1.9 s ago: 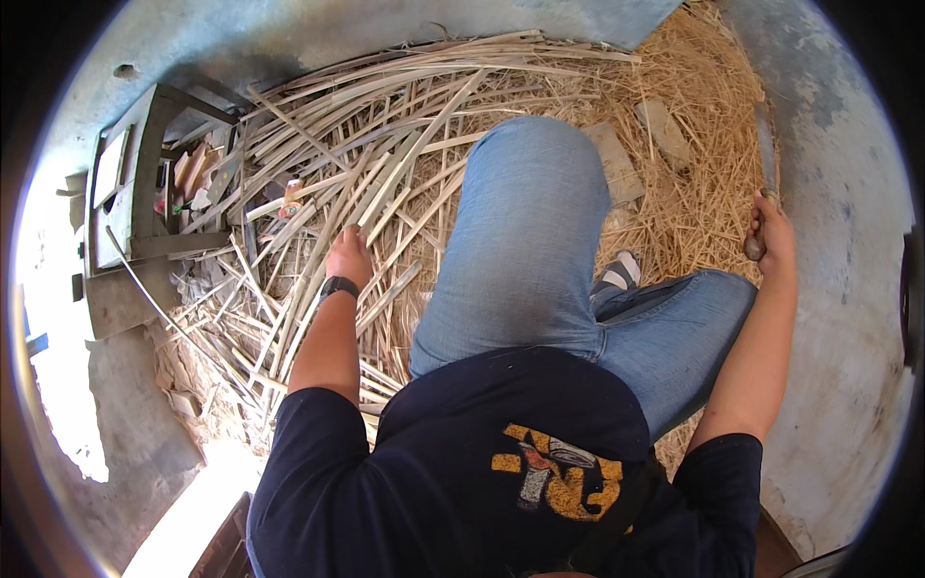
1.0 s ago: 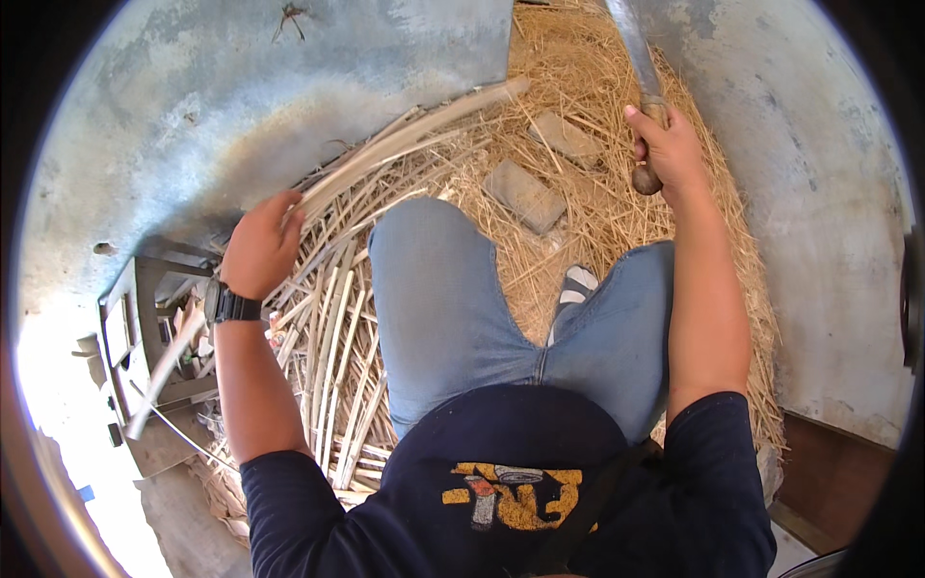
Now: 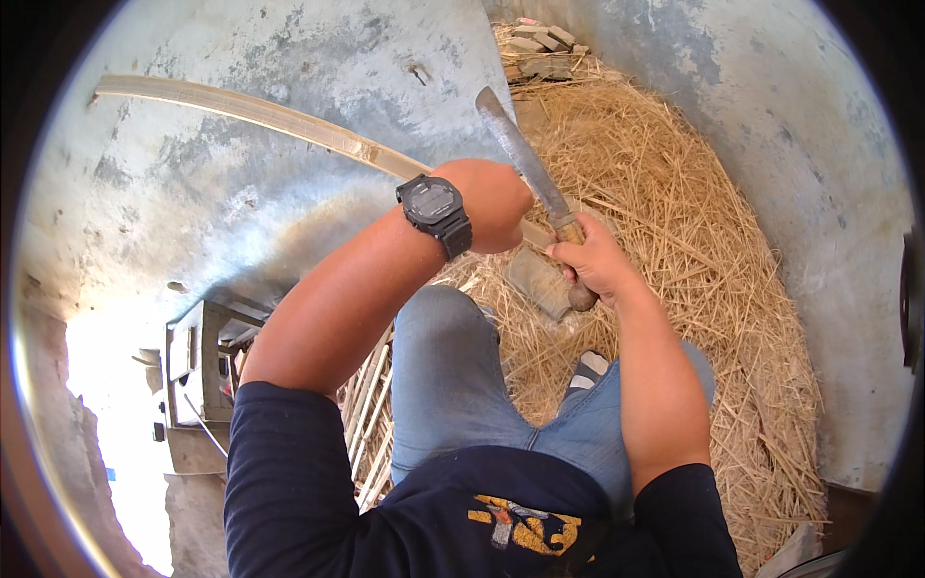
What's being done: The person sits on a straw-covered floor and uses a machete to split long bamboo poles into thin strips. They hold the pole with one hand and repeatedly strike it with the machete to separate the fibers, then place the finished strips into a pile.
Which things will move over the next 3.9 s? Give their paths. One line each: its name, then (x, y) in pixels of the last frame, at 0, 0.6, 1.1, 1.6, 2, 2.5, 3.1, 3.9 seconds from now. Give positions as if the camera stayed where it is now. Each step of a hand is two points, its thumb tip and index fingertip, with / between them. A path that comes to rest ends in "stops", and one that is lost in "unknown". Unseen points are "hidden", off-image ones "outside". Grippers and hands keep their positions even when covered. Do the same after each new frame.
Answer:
machete with wooden handle: (541, 188) (554, 175) (543, 173) (597, 164) (577, 175) (540, 171) (486, 197) (535, 287)
long flat bamboo strip: (373, 155) (372, 115) (359, 135) (394, 158) (423, 171) (415, 163) (417, 154) (389, 164)
left hand: (500, 223)/(495, 220) (315, 40)/outside unknown
right hand: (553, 249)/(554, 230) (547, 235)/(551, 219) (541, 241)/(547, 225) (577, 208)/(590, 204) (567, 214)/(581, 210) (529, 225)/(550, 212) (488, 257)/(506, 237) (510, 308)/(527, 297)

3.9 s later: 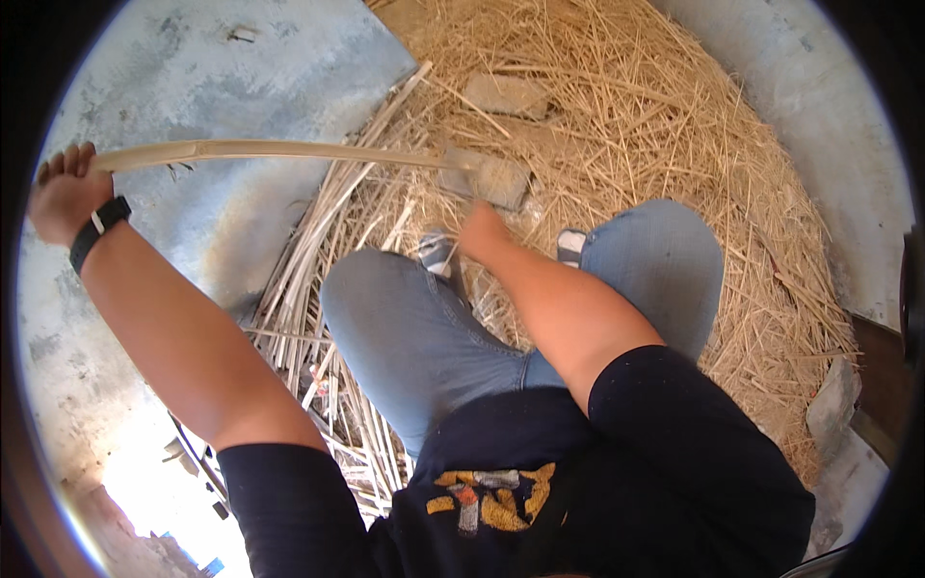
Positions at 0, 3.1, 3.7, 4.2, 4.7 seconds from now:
machete with wooden handle: (474, 188) (425, 174) (467, 178) (457, 166) (349, 122)
long flat bamboo strip: (246, 147) (237, 150) (236, 135) (233, 130) (220, 138)
right hand: (456, 223)/(471, 203) (427, 214)/(442, 194) (459, 214)/(474, 201) (452, 204)/(466, 187) (373, 181)/(377, 157)

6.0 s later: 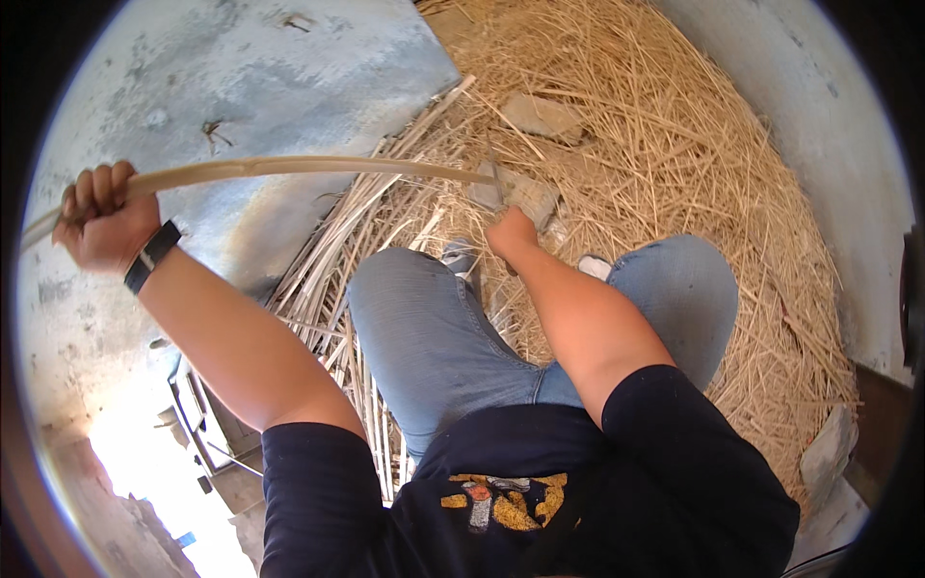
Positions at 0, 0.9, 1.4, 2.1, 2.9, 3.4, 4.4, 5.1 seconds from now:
machete with wooden handle: (500, 191) (497, 165) (469, 79) (355, 131) (424, 184) (481, 199) (451, 185) (414, 181)
long flat bamboo strip: (267, 165) outside outside (253, 143) (268, 166) (268, 162) (267, 149) (263, 160)
right hand: (492, 227)/(508, 215) (472, 207)/(486, 204) (451, 140)/(457, 134) (395, 215)/(387, 179) (427, 221)/(435, 199) (474, 237)/(489, 226) (447, 220)/(458, 201) (420, 222)/(429, 204)

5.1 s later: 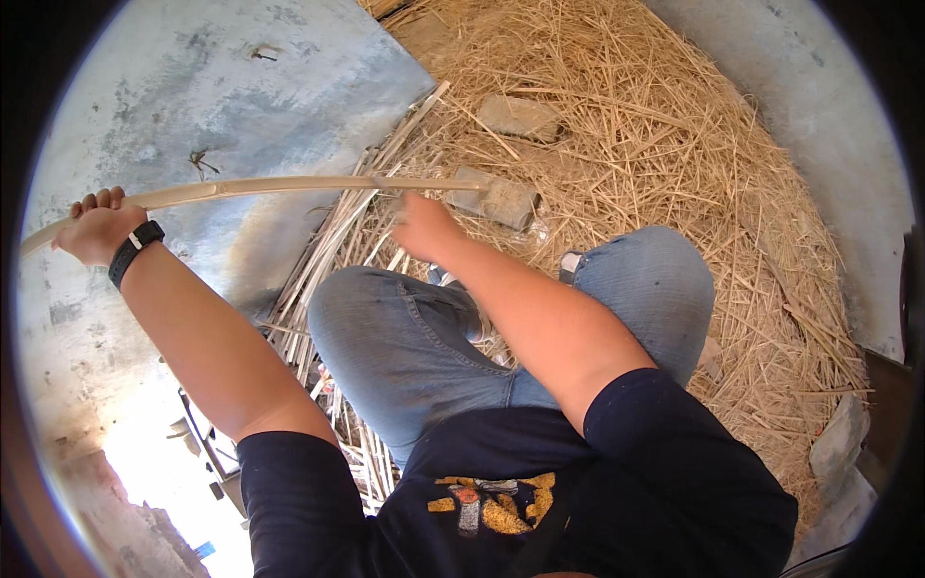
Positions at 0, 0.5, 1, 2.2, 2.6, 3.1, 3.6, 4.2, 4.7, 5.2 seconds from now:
machete with wooden handle: (387, 191) (450, 201) (419, 212) (378, 178) (377, 170) (441, 195) (302, 197) (335, 184) (385, 127) (424, 109)
long flat bamboo strip: (243, 185) (240, 192) (243, 187) (245, 151) (244, 150) (235, 198) (223, 198) (220, 194) (219, 160) (199, 164)
left hand: (58, 244)/(84, 208) (59, 253)/(84, 217) (58, 251)/(86, 207) (62, 170)/(79, 143) (56, 181)/(81, 141) (70, 238)/(88, 214) (69, 247)/(91, 213) (63, 237)/(87, 198) unknown
right hand: (394, 230)/(404, 212) (445, 234)/(458, 222) (417, 240)/(427, 226) (388, 220)/(397, 205) (374, 209)/(386, 196) (454, 233)/(460, 226) (341, 242)/(347, 224) (360, 242)/(369, 220) (422, 199)/(427, 170) (456, 173)/(467, 137)

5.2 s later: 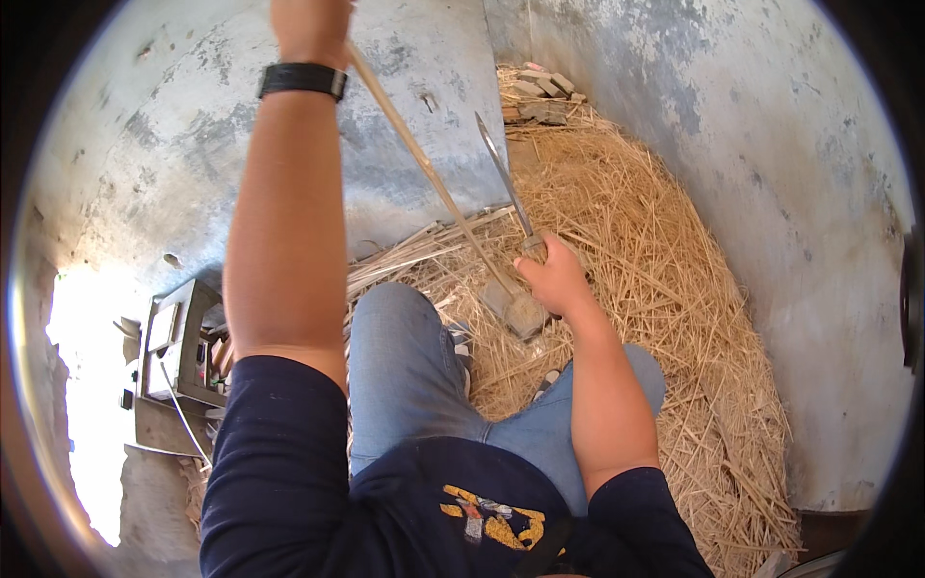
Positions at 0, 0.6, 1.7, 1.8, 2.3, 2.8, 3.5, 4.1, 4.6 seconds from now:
machete with wooden handle: (519, 210) (504, 188) (433, 197) (421, 178) (457, 178) (426, 197) (444, 187) (467, 185) (443, 195)
long flat bamboo strip: (412, 144) (406, 157) (373, 139) (367, 136) (383, 140) (386, 133) (392, 122) (398, 126) (394, 118)
right hand: (520, 259)/(532, 242) (517, 256)/(534, 229) (434, 258)/(453, 240) (428, 248)/(444, 229) (469, 224)/(465, 225) (448, 247)/(447, 241) (454, 244)/(459, 243) (471, 238)/(468, 245) (451, 253)/(459, 252)

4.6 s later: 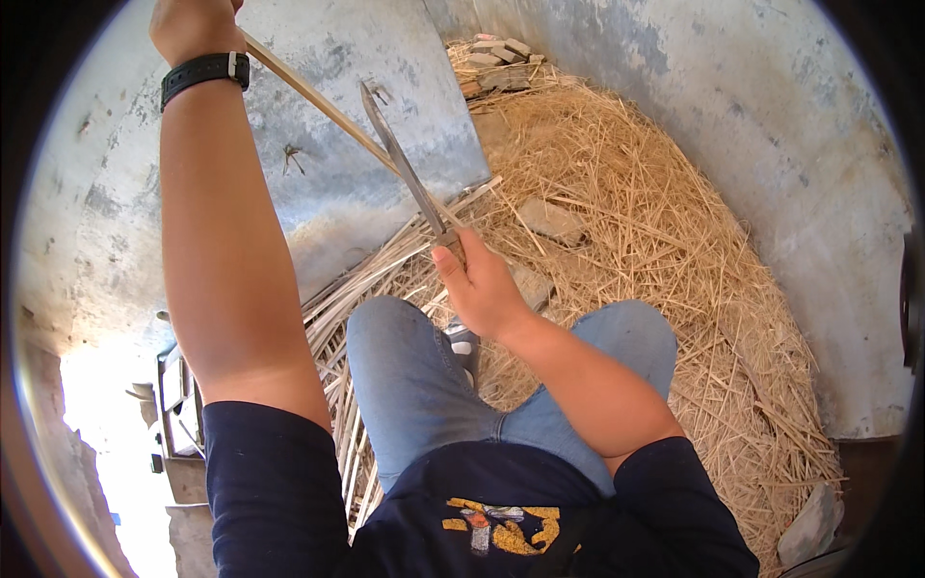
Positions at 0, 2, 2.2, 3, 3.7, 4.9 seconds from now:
machete with wooden handle: (416, 191) (441, 183) (434, 211) (432, 209) (483, 260) (407, 231)
long flat bamboo strip: (344, 123) hidden (368, 140) (370, 144) (353, 171) (323, 194)
right hand: (438, 251)/(446, 247) (444, 250)/(455, 242) (440, 261)/(454, 261) (438, 252)/(447, 257) (475, 281)/(484, 289) (411, 278)/(420, 265)

